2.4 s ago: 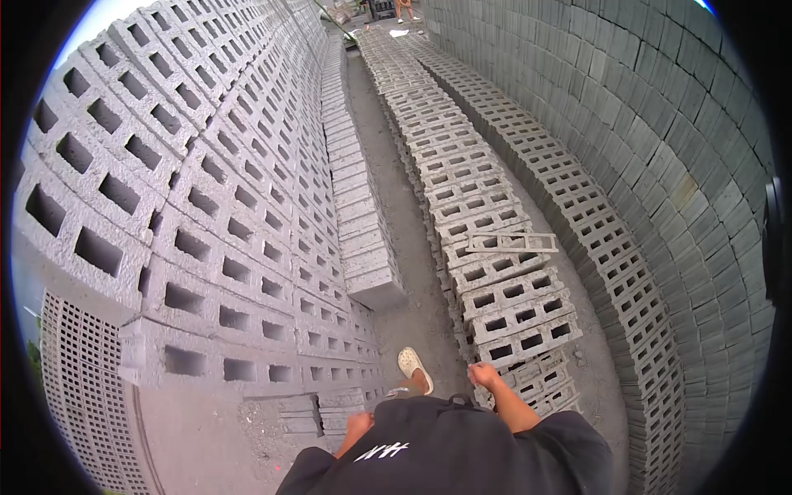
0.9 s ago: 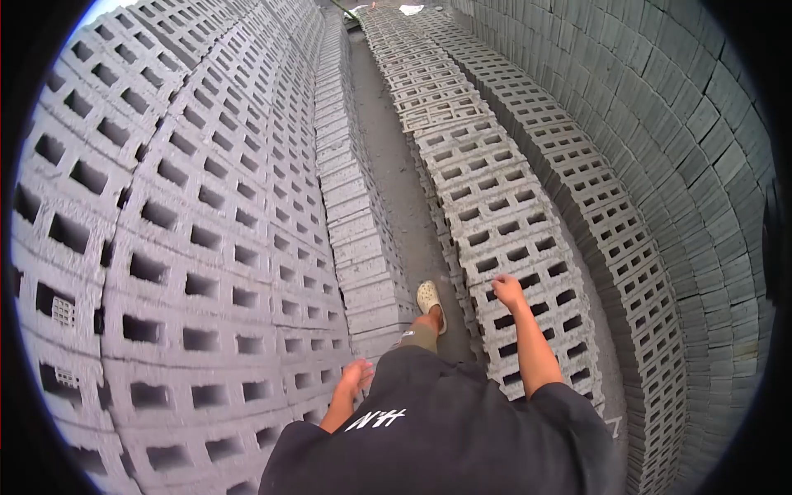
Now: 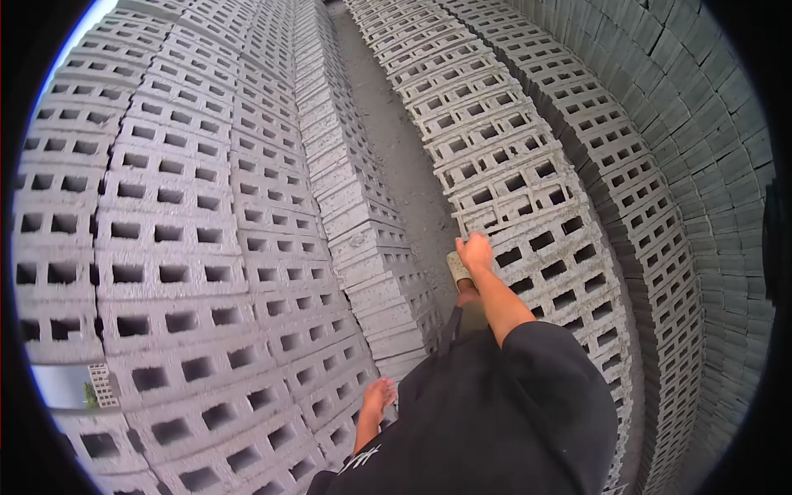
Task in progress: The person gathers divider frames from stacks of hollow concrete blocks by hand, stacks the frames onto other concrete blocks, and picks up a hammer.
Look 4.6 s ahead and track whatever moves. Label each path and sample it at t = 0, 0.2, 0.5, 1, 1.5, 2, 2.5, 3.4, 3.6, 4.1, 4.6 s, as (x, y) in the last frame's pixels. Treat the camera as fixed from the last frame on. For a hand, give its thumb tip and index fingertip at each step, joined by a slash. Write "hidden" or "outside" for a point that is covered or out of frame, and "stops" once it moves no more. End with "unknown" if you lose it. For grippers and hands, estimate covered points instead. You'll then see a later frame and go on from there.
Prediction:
bunch of gray divider frames: (516, 213) (513, 204) (507, 193) (491, 170) (476, 147) (466, 130) (460, 129) (447, 107) (446, 110) (434, 90) (436, 88)
left hand: (384, 380)/(388, 379) (354, 342)/(357, 342) (357, 333)/(362, 336) (318, 211)/(322, 218) (318, 227)/(321, 233) (314, 191)/(317, 196) (297, 154)/(299, 161) (303, 171)/(304, 177) (303, 173)/(306, 179) (316, 152)/(320, 157) (313, 141)/(316, 146)
right hand: (457, 236)/(468, 234) (457, 225)/(467, 225) (454, 210)/(463, 208) (437, 183)/(450, 181) (429, 150)/(439, 152) (421, 136)/(432, 138) (416, 130)/(428, 135) (402, 110)/(414, 113) (404, 110)/(415, 115) (393, 87)/(404, 94) (391, 92)/(408, 100)

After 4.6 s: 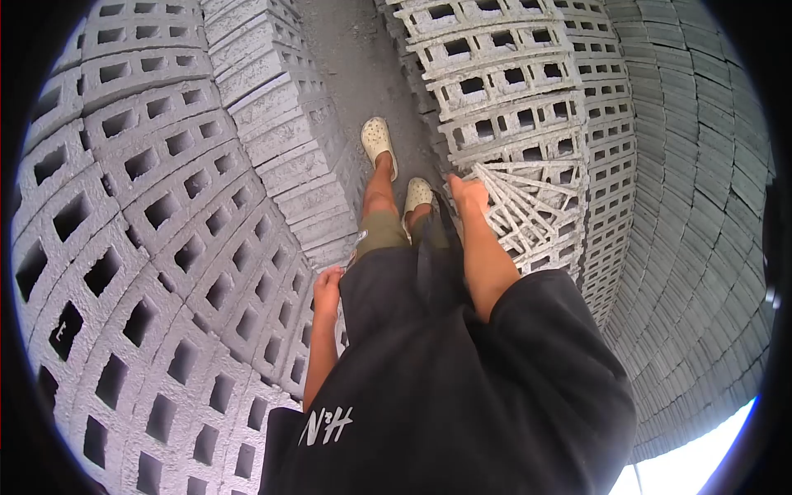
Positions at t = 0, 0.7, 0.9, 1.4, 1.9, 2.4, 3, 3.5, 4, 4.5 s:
bunch of gray divider frames: (520, 204) (511, 171) (514, 164) (514, 164) (514, 166) (513, 128) (509, 118) (514, 105) (501, 82) (470, 59)
left hand: (336, 272)/(340, 270) (330, 263)/(332, 261) (321, 261)/(324, 259) (320, 248)/(326, 248) (317, 231)/(321, 232) (321, 226)/(326, 228) (320, 227)/(325, 228) (323, 209)/(328, 209) (307, 166)/(310, 166) (408, 27)/(418, 52)
right hand: (453, 181)/(472, 192) (442, 139)/(464, 153) (441, 136)/(460, 152) (446, 141)/(471, 161) (436, 142)/(456, 155) (440, 95)/(460, 115) (431, 93)/(449, 108) (448, 91)/(449, 99) (421, 48)/(436, 68) (414, 34)/(425, 50)

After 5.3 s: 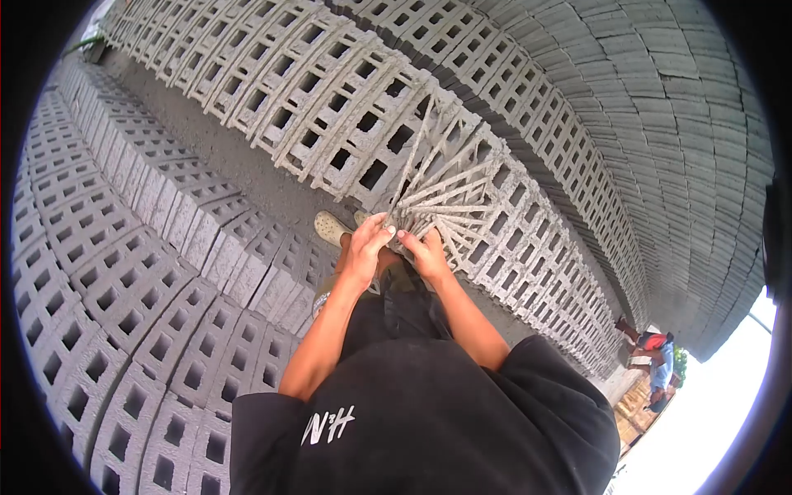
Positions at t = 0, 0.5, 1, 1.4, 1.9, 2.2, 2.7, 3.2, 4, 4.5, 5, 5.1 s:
bunch of gray divider frames: (443, 192) (497, 191) (594, 267) (542, 263) (531, 240) (536, 249) (525, 243) (523, 244) (508, 252) (482, 251) stops
smaller bunch of gray divider frames: hidden hidden (381, 123) (381, 123) (381, 123) (381, 123) (362, 120) (349, 119) (329, 117) (315, 99) stops
left hand: (386, 231)/(387, 215) (473, 236)/(461, 208) (619, 262)/(620, 244) (554, 283)/(564, 262) (546, 287)/(558, 247) (439, 201)/(436, 178) (327, 207)/(339, 183) (301, 181)/(305, 163) (263, 153)/(267, 145) (229, 127)/(241, 121) (239, 126)/(243, 122) (237, 127)/(241, 124)
right hand: (401, 234)/(397, 227) (470, 221)/(462, 205) (620, 286)/(602, 247) (558, 278)/(552, 260) (539, 261)/(531, 245) (559, 266)/(553, 251) (562, 272)/(555, 258) (562, 276)/(556, 261) (550, 289)/(546, 274) (503, 302)/(507, 284) stops

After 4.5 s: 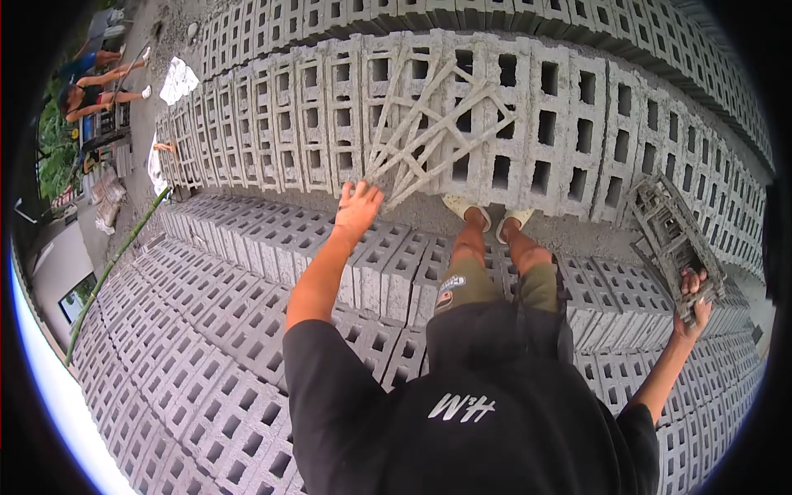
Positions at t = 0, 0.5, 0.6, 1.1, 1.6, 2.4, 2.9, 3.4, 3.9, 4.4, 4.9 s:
bunch of gray divider frames: (674, 241) (670, 241) (671, 242) (662, 245) (640, 180) (686, 217) (751, 309) (614, 217) (534, 192) (528, 188) (514, 220)
smaller bunch of gray divider frames: (433, 126) (436, 128) (435, 127) (401, 127) (396, 127) (396, 127) (396, 127) (396, 127) (389, 123) (387, 120) (329, 182)
left hand: (371, 206)/(379, 196) (379, 196)/(380, 191) (377, 199)/(379, 194) (327, 196)/(339, 180) (528, 172)/(533, 167) (688, 223)/(663, 177) unknown
right hand: (699, 302)/(701, 273) (703, 305)/(703, 279) (701, 305)/(703, 278) (679, 308)/(683, 280) (636, 181)/(634, 164) (636, 256)/(636, 199) (732, 352)/(730, 249) (658, 281)/(624, 222) (610, 268)/(615, 228) (604, 272)/(611, 224) (591, 276)/(595, 220)

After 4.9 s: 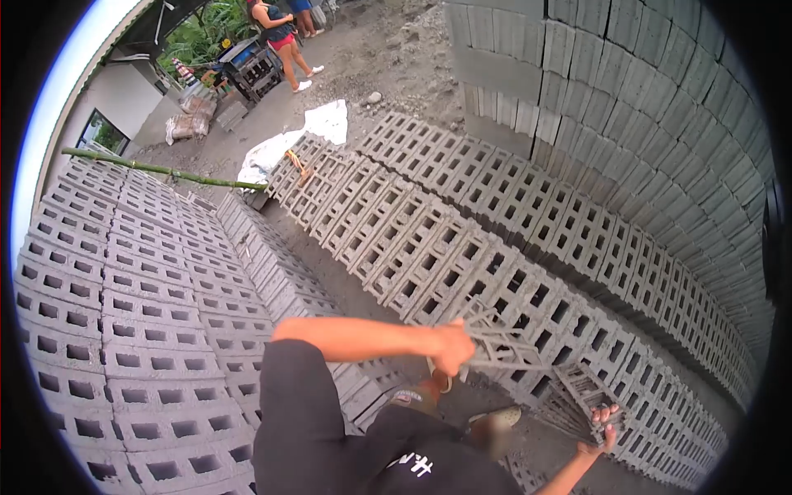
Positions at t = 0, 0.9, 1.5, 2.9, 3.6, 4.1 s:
bunch of gray divider frames: (582, 402) (575, 382) (584, 382) (549, 375) (568, 378) (556, 374)
smaller bunch of gray divider frames: (497, 344) (385, 303) (466, 232) (450, 284) (425, 287) (439, 210)
left hand: (445, 372)/(448, 358) (361, 284)/(371, 296) (469, 194)/(465, 199) (402, 332)/(428, 326) (397, 264)/(417, 246) (411, 219)/(437, 191)
right hand: (608, 428)/(615, 407) (585, 402)/(588, 387) (584, 407)/(587, 389) (551, 411)/(553, 404) (553, 410)/(551, 395) (540, 403)/(538, 389)

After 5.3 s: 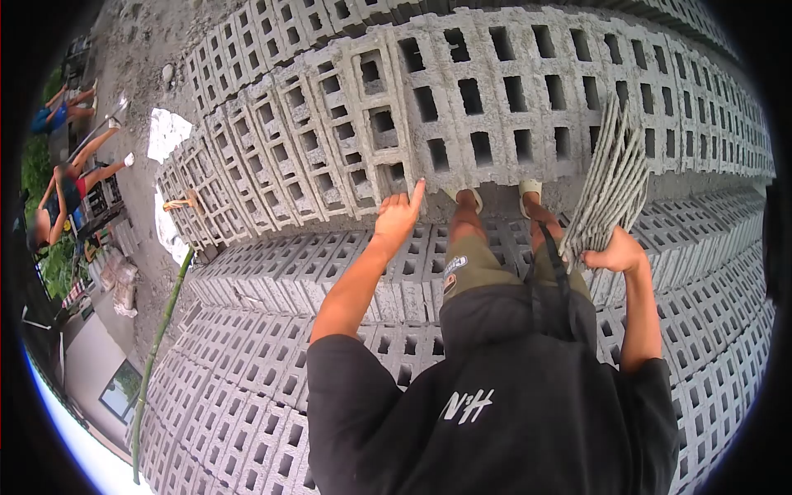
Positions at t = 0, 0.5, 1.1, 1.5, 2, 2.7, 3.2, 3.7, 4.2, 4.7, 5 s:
bunch of gray divider frames: (609, 186) (610, 185) (630, 187) (640, 189) (635, 185) (656, 190) (628, 251) (584, 209) (550, 130) (414, 49) (425, 55)
smaller bunch of gray divider frames: (384, 121) (385, 123) (392, 324) (371, 193) (429, 71) (428, 100) stops
left hand: (403, 214)/(419, 181) (409, 226)/(422, 184) (356, 395)/(361, 295) (384, 298)/(355, 188) (447, 183)/(467, 136) (593, 185)/(593, 205) (607, 243)/(638, 256) (558, 219)/(616, 212) (501, 121)/(586, 119) (419, 126)/(416, 137) (446, 140)/(410, 138)
right hand: (588, 261)/(577, 230) (585, 258)/(567, 233) (597, 262)/(581, 233) (600, 266)/(586, 236) (591, 267)/(581, 235) (619, 277)/(604, 238) (648, 362)/(651, 333) (611, 373)/(622, 326) (582, 348)/(614, 302) (448, 172)/(452, 168) (458, 173)/(457, 163)

